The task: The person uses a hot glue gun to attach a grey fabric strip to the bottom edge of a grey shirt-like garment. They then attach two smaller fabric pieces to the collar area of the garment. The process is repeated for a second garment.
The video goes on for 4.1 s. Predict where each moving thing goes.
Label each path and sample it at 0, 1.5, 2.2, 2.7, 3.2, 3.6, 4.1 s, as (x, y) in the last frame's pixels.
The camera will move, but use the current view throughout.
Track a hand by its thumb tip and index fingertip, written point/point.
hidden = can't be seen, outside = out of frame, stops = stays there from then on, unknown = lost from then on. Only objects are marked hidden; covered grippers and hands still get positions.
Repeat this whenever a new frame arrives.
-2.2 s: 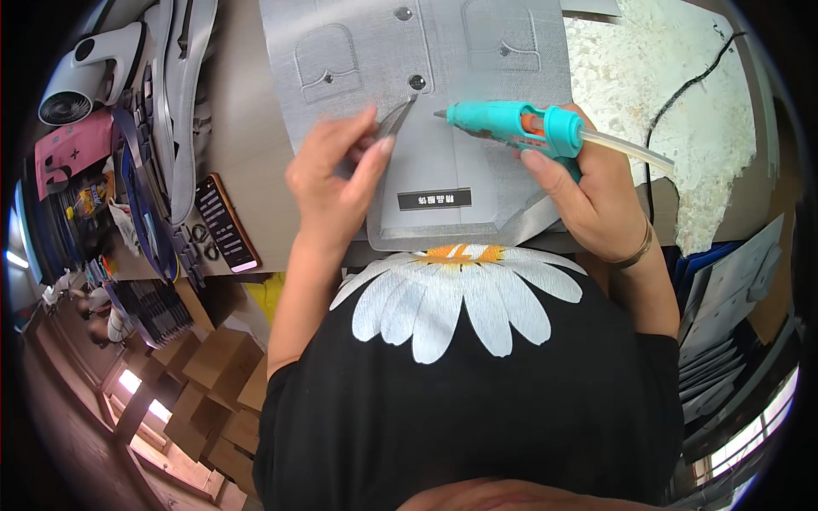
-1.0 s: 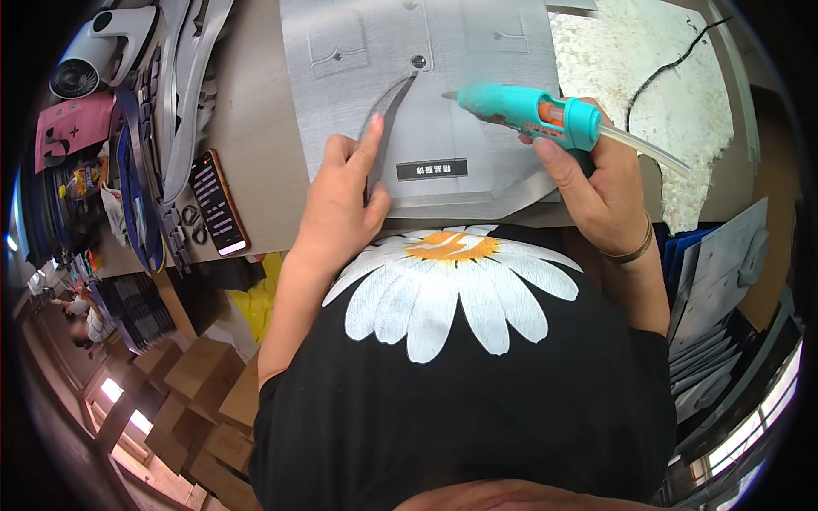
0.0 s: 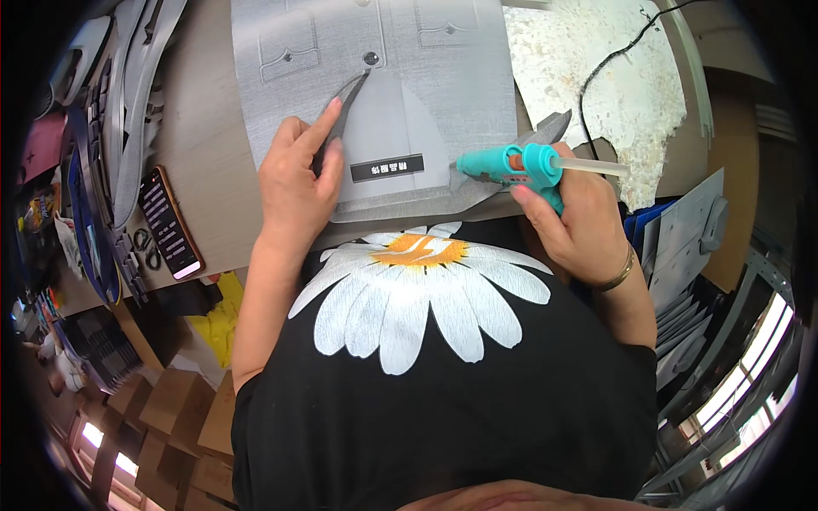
teal hot glue gun: (521, 167) (506, 148) (646, 175) (630, 158) (612, 128) (601, 116) (601, 116)
grey collar strip: (390, 207) (391, 210) (428, 208) (432, 208) (440, 210) (395, 210) (388, 203)
left hand: (330, 145)/(340, 101) (339, 135)/(341, 101) (523, 150)/(505, 61) (516, 150)/(503, 57) (490, 135)/(532, 52) (345, 115)/(348, 88) (347, 115)/(358, 86)
right hand: (515, 192)/(531, 168) (503, 177)/(519, 148) (626, 195)/(635, 168) (609, 176)/(617, 154) (608, 137)/(618, 145) (511, 147)/(550, 122) (436, 118)/(425, 74)

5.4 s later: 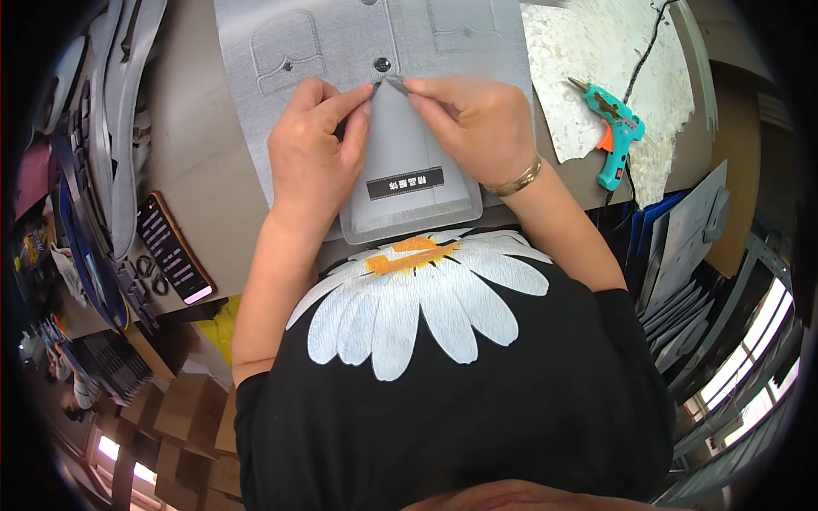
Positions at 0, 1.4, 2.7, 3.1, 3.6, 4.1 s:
grey shirt-shaped panel: (382, 74) (382, 74) (392, 41) (342, 77) (697, 212) (682, 215)
grey collar strip: (412, 222) (415, 227) (397, 201) (373, 247) (604, 324) (646, 242)
left hand: (365, 107)/(368, 89) (363, 185)/(371, 136) (227, 145)/(181, 130) (165, 207)/(142, 148) (563, 197)/(590, 72) outside
right hand: (417, 100)/(408, 82) (467, 193)/(467, 158) (479, 168)/(508, 113) (503, 166)/(522, 98) (749, 224)/(756, 202) (699, 268)/(707, 266)

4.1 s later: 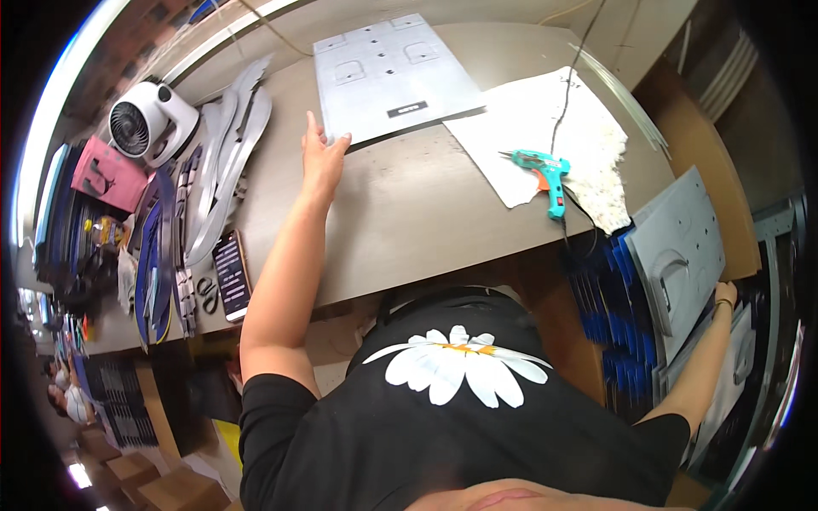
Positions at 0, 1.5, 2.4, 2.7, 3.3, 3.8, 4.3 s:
grey shirt-shaped panel: (677, 249) (662, 233) stops
grey collar strip: (657, 296) (657, 272) stops
stack of grey shirt-shaped panels: (387, 74) (336, 156) (352, 180) (368, 212) stops
grey collar strip: hidden (198, 203) (198, 203) (209, 184) (318, 211) (386, 268) (389, 255)
left hand: (353, 134)/(310, 114) (283, 203)/(275, 181) (344, 299)/(323, 252) (222, 202)/(187, 178) (294, 255)/(292, 208) (345, 306)/(363, 272) (349, 291)/(360, 272)
right hand: (716, 284)/(724, 277) (411, 202)/(420, 152) (466, 248)/(452, 192) (446, 253)/(426, 191) (395, 205)/(370, 129) (464, 245)/(454, 239) (546, 192)/(559, 182)

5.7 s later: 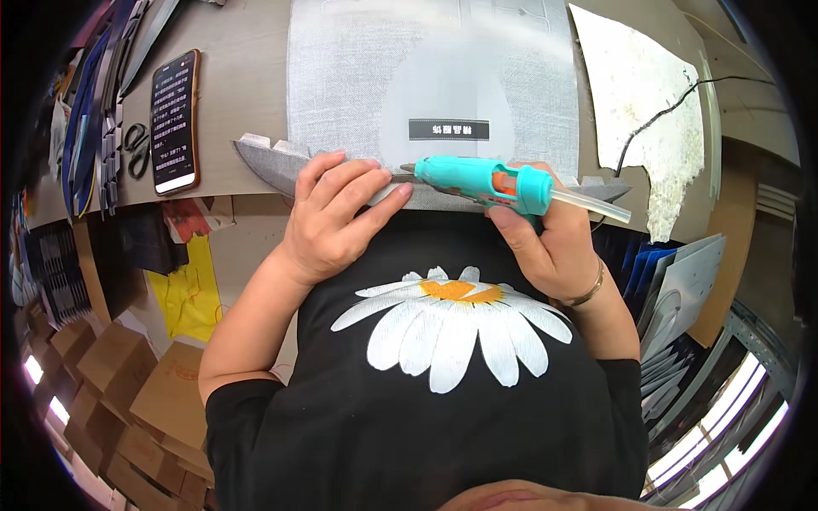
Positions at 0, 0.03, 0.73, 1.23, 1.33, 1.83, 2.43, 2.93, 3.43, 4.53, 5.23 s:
teal hot glue gun: (496, 184) (493, 184) (505, 185) (545, 200) (524, 197) (570, 198) (676, 150) (650, 110) stops
grey collar strip: (437, 198) (437, 198) (437, 196) (441, 193) (442, 194) (448, 191) (452, 189) (449, 177) (445, 175) (442, 170) (438, 172)
left hand: (377, 206)/(402, 191) (376, 205)/(402, 191) (373, 203)/(401, 191) (374, 202)/(398, 190) (373, 201)/(398, 190) (373, 200)/(397, 189) (374, 200)/(395, 191) (380, 195)/(401, 174) (377, 204)/(393, 169) (367, 204)/(381, 166) (367, 204)/(388, 165)
right hand: (489, 213)/(492, 181) (486, 212)/(490, 181) (491, 210)/(502, 181) (531, 226)/(540, 194) (508, 227)/(518, 196) (554, 219)/(566, 193) (679, 161)/(661, 149) (660, 120)/(684, 126) (493, 203)/(497, 164) (486, 203)/(484, 165) (493, 207)/(486, 167)

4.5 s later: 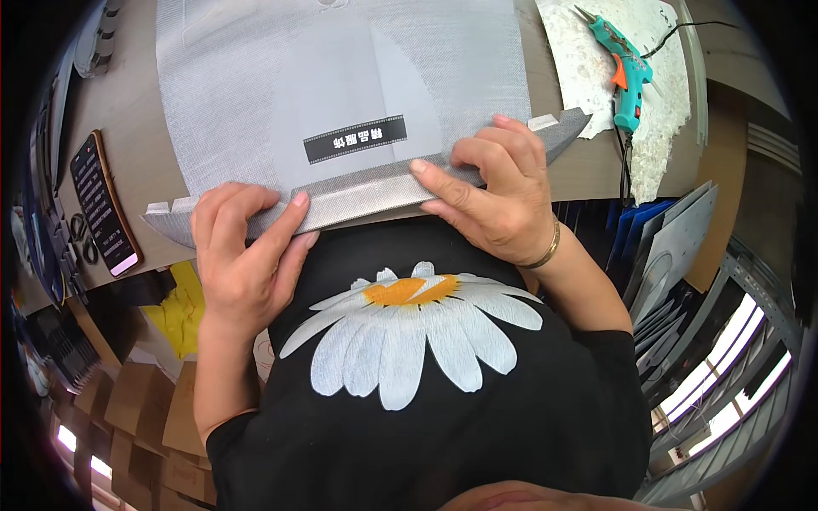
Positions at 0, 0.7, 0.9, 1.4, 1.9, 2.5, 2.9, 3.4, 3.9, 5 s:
grey collar strip: (366, 194) (368, 196) (366, 196) (368, 192) (383, 186) (370, 189) (367, 186) (377, 185) (351, 191) (354, 195)
left hand: (301, 237)/(301, 200) (302, 237)/(308, 197) (301, 238)/(307, 199) (308, 234)/(320, 186) (333, 221)/(357, 179) (317, 230)/(310, 186) (316, 229)/(305, 188) (312, 225)/(328, 179) (259, 238)/(271, 188) (258, 148)/(180, 77)
right hand: (433, 205)/(419, 169) (443, 206)/(423, 169) (440, 208)/(421, 168) (435, 206)/(423, 169) (439, 206)/(433, 169) (445, 198)/(441, 164) (439, 196)/(426, 158) (446, 195)/(437, 159) (449, 186)/(425, 155) (432, 205)/(414, 172)

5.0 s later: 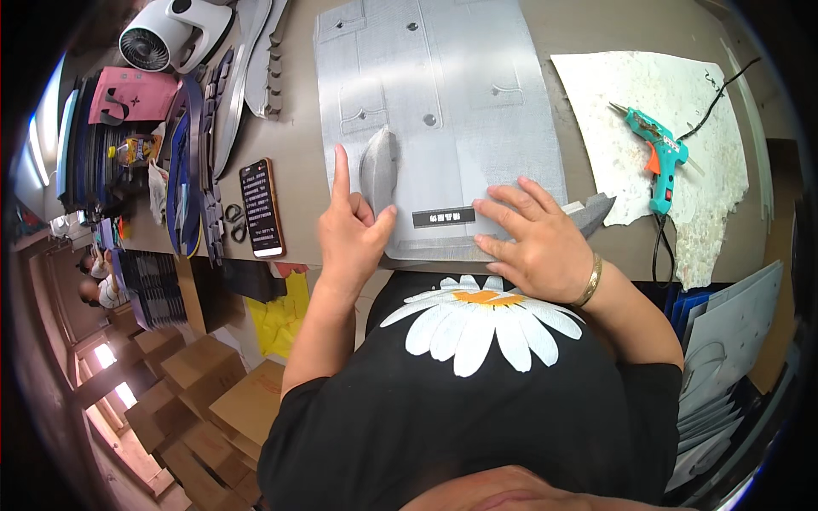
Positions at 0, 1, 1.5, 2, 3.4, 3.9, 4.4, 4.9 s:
teal hot glue gun: (662, 148) (662, 148) (662, 148) (662, 148) (662, 148) (662, 148) (674, 143) (621, 145)
left hand: (386, 207)/(339, 149) (400, 183)/(402, 151) (407, 179)/(407, 149) (413, 186)/(417, 149) (412, 172)/(418, 144) (389, 197)/(374, 151) (371, 200)/(360, 154) (368, 201)/(354, 156)
right hand: (495, 269)/(484, 244) (496, 273)/(484, 246) (531, 268)/(519, 238) (527, 259)/(524, 229) (482, 167)/(478, 147) (546, 183)/(537, 149) (669, 178)/(673, 165) (632, 185)/(620, 146)

